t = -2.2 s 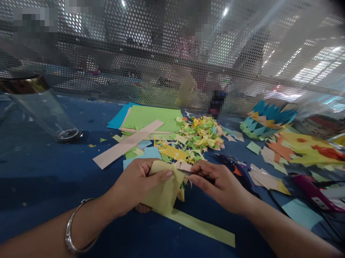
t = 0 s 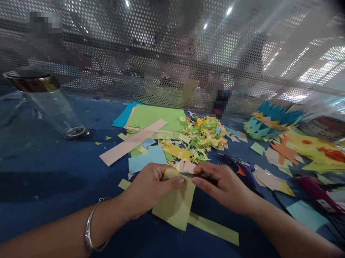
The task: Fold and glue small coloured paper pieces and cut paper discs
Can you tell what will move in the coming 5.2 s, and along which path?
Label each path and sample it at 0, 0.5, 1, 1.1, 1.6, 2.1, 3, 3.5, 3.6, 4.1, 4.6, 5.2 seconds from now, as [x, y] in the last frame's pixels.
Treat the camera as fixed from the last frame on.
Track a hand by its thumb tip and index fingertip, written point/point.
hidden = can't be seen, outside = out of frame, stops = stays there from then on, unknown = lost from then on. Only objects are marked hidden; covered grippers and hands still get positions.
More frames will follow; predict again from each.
pale yellow-green paper sheet: [175, 201] [176, 203] [178, 200] [178, 202] [180, 207] [181, 209] [182, 210] [188, 221] [187, 222] [184, 222] [157, 197] [132, 175]
small dark-handled snips: [196, 176] [197, 177] [198, 176] [198, 176] [198, 177] [198, 179] [200, 179] [194, 183] [194, 183] [194, 184] [203, 168] [206, 166]
left hand: [189, 181]/[183, 189] [189, 182]/[185, 192] [187, 178]/[188, 195] [188, 179]/[189, 195] [190, 183]/[194, 195] [192, 186]/[190, 200] [190, 183]/[189, 207] [194, 188]/[170, 205] [193, 189]/[168, 204] [197, 191]/[178, 211] unknown
right hand: [193, 179]/[197, 184] [192, 179]/[196, 184] [193, 180]/[197, 184] [193, 180]/[198, 184] [193, 181]/[198, 187] [192, 182]/[198, 187] [195, 183]/[200, 186] [191, 190]/[196, 191] [191, 190]/[196, 191] [191, 189]/[196, 192] [197, 171]/[202, 172] [202, 169]/[210, 170]

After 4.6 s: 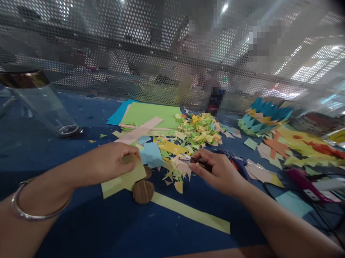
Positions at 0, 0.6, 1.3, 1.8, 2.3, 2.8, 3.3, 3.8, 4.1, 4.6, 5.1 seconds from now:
pale yellow-green paper sheet: [149, 192] [124, 171] stops
small dark-handled snips: [196, 163] [201, 163] [199, 169] hidden hidden hidden hidden hidden hidden hidden [205, 180]
thin yellow paper strip: hidden hidden [178, 148] [182, 157] [187, 166] [190, 169] [193, 169] [191, 171] [191, 172] [191, 171] [190, 168]
right hand: [190, 166]/[195, 166] [195, 164]/[203, 165] [194, 168]/[202, 169] [192, 178]/[183, 169] [192, 168]/[190, 168] [189, 171]/[191, 170] [189, 173]/[195, 164] [191, 172]/[196, 164] [192, 171]/[196, 162] [192, 171]/[197, 162] [195, 166]/[200, 159]

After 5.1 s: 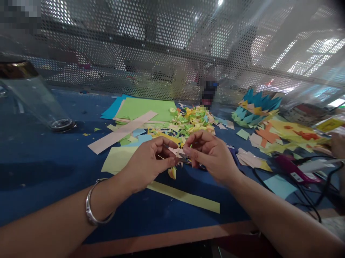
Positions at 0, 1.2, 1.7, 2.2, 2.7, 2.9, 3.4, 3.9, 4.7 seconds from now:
thin yellow paper strip: [180, 153] [167, 143] [168, 147] [166, 148] [170, 150] [171, 152] [172, 157] stops
thin blue stick tool: hidden hidden hidden [192, 138] [179, 145] [174, 146] [178, 150] stops
left hand: [182, 159]/[178, 148] [173, 151]/[169, 147] [174, 154]/[170, 148] [173, 153]/[168, 149] [175, 154]/[171, 153] [176, 156]/[174, 152] [177, 146]/[176, 154] [178, 152]/[175, 160] [177, 154]/[175, 160]
right hand: [183, 150]/[189, 145] [215, 164]/[217, 167] [238, 157]/[240, 156] [188, 142]/[193, 146] [181, 151]/[182, 150] [180, 153]/[182, 153] [181, 153]/[183, 155] [180, 158]/[184, 159] [183, 156]/[182, 159]

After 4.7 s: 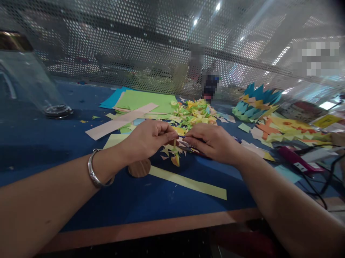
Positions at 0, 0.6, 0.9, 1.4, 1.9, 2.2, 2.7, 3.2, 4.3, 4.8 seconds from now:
thin blue stick tool: [182, 136] [183, 139] [183, 140] [182, 141] [182, 142] [181, 143] [181, 143] [181, 144] hidden hidden
left hand: [181, 136]/[178, 144] [181, 140]/[179, 142] [180, 142]/[179, 141] [180, 137]/[180, 143] [178, 143]/[177, 140] [179, 146]/[177, 139] [177, 141]/[177, 139] [177, 144]/[177, 140] [175, 134]/[173, 131] [177, 140]/[176, 131]
right hand: [186, 140]/[185, 144] [186, 142]/[185, 146] [186, 143]/[185, 148] [186, 144]/[185, 149] [184, 147]/[183, 147] [184, 146]/[183, 147] [184, 146]/[184, 149] [184, 147]/[183, 150] [200, 140]/[202, 142] [190, 137]/[189, 139]

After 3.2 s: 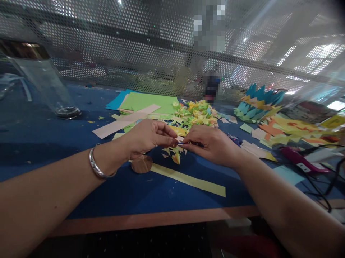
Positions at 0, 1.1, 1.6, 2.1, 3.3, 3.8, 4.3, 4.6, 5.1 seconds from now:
thin yellow paper strip: [176, 141] [174, 136] [175, 135] [174, 134] [180, 134] [175, 131] stops
left hand: [178, 142]/[178, 138] [175, 133]/[174, 130] [178, 138]/[177, 130] [181, 139]/[177, 133] [185, 138]/[179, 133] [185, 139]/[180, 131] [184, 137]/[179, 129] [183, 138]/[179, 130] [182, 139]/[177, 130]
right hand: [184, 145]/[184, 148] [201, 140]/[203, 142] [190, 136]/[190, 138] [187, 139]/[185, 142] [187, 136]/[186, 139] [186, 135]/[186, 138] [187, 134]/[187, 137] [187, 134]/[187, 137] [185, 137]/[183, 136]

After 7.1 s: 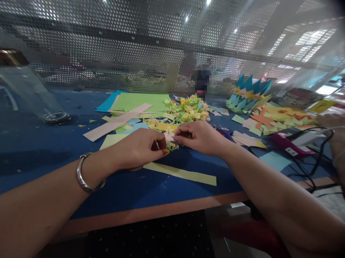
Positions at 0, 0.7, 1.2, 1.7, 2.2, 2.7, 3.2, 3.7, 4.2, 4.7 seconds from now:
thin yellow paper strip: [173, 138] [169, 132] [169, 128] [168, 127] [167, 125] [168, 127] [172, 130] [172, 132] [169, 134] [170, 136]
small folded yellow paper piece: [165, 152] [166, 132] [167, 131] [167, 131] [170, 131] [170, 132] [170, 133] [170, 135] [167, 137] [169, 139]
left hand: [166, 152]/[164, 153] [165, 135]/[160, 135] [174, 139]/[166, 123] [173, 136]/[164, 122] [173, 135]/[165, 123] [173, 138]/[166, 127] [172, 137]/[167, 130] [170, 134]/[166, 134] [168, 139]/[166, 138] [168, 136]/[165, 132]
right hand: [176, 139]/[178, 142] [167, 134]/[170, 139] [169, 135]/[172, 138] [168, 136]/[172, 138] [174, 134]/[174, 136] [176, 134]/[176, 137] [177, 135]/[176, 137] [176, 136]/[174, 136] [174, 139]/[171, 139] [173, 141]/[172, 140]

